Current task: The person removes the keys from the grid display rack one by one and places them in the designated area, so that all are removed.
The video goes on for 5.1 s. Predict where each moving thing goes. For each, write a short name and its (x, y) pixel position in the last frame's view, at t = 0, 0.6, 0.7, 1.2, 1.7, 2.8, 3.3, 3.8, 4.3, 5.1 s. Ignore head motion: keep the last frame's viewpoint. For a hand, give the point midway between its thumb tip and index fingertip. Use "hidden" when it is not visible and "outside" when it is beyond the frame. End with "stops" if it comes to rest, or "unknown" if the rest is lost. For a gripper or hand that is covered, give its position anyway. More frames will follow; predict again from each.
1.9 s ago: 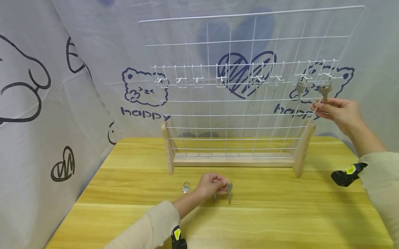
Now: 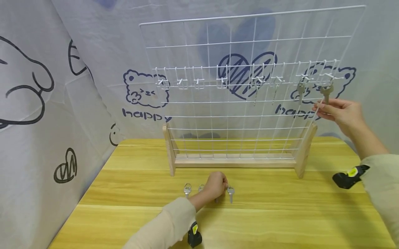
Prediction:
left hand: (224, 184) (224, 181) (222, 177) (204, 146) (181, 124) (166, 101) stops
right hand: (310, 105) (311, 105) (311, 104) (311, 105) (311, 105) (311, 105) (311, 108) (308, 121) (289, 106) (255, 91)

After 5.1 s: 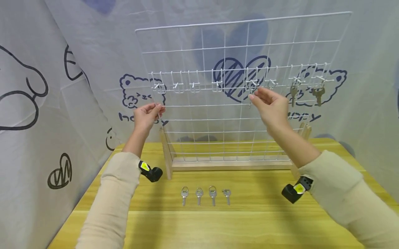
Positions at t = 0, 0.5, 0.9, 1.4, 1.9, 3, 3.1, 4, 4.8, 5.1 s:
silver key with ring: (251, 96) (251, 97) (250, 95) (251, 97) (258, 96) (245, 165) (245, 169) (240, 194) stops
right hand: (250, 94) (248, 91) (247, 90) (251, 90) (256, 89) (246, 157) (245, 161) (241, 183) stops

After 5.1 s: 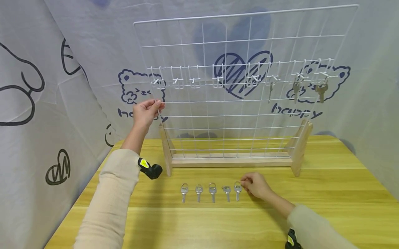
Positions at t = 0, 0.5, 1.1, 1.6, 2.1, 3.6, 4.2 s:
right hand: (238, 179) (235, 197) (237, 198) (249, 158) (260, 126) (268, 86) (270, 84)

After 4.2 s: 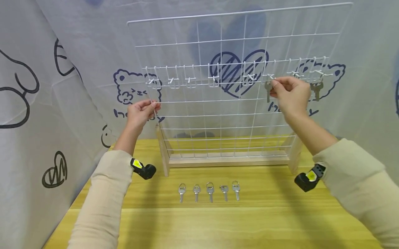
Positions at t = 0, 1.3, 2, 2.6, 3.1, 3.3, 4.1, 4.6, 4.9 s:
round-headed silver key with ring: (268, 89) (264, 118) (255, 151) (253, 178) (251, 188) (249, 189) stops
right hand: (266, 83) (263, 111) (253, 143) (251, 169) (249, 178) (248, 180) (247, 181) (243, 188) (241, 200)

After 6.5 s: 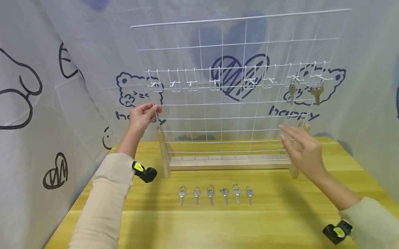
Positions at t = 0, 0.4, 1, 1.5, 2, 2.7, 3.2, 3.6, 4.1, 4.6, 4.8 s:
broad-headed silver key with ring: (292, 92) (292, 92) (291, 92) (291, 92) (294, 93) (303, 94) (294, 116) (285, 135) (280, 163) (272, 188) (268, 194)
right hand: (275, 131) (295, 97) (286, 86) (289, 86) (291, 85) (298, 84) (289, 107) (281, 127) (275, 152) (269, 178) (266, 183)

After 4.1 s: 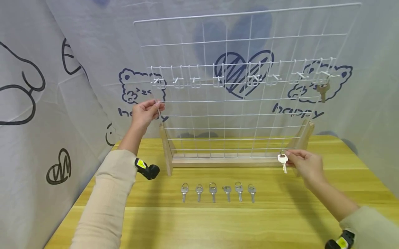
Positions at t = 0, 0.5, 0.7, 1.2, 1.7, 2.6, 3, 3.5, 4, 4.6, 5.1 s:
broad-headed silver key with ring: (283, 161) (275, 187) (271, 192) (269, 195) (268, 194) (266, 191) stops
right hand: (279, 150) (272, 176) (268, 181) (265, 184) (265, 184) (266, 181) (262, 195) (264, 205) (267, 183) (286, 135) (315, 99)

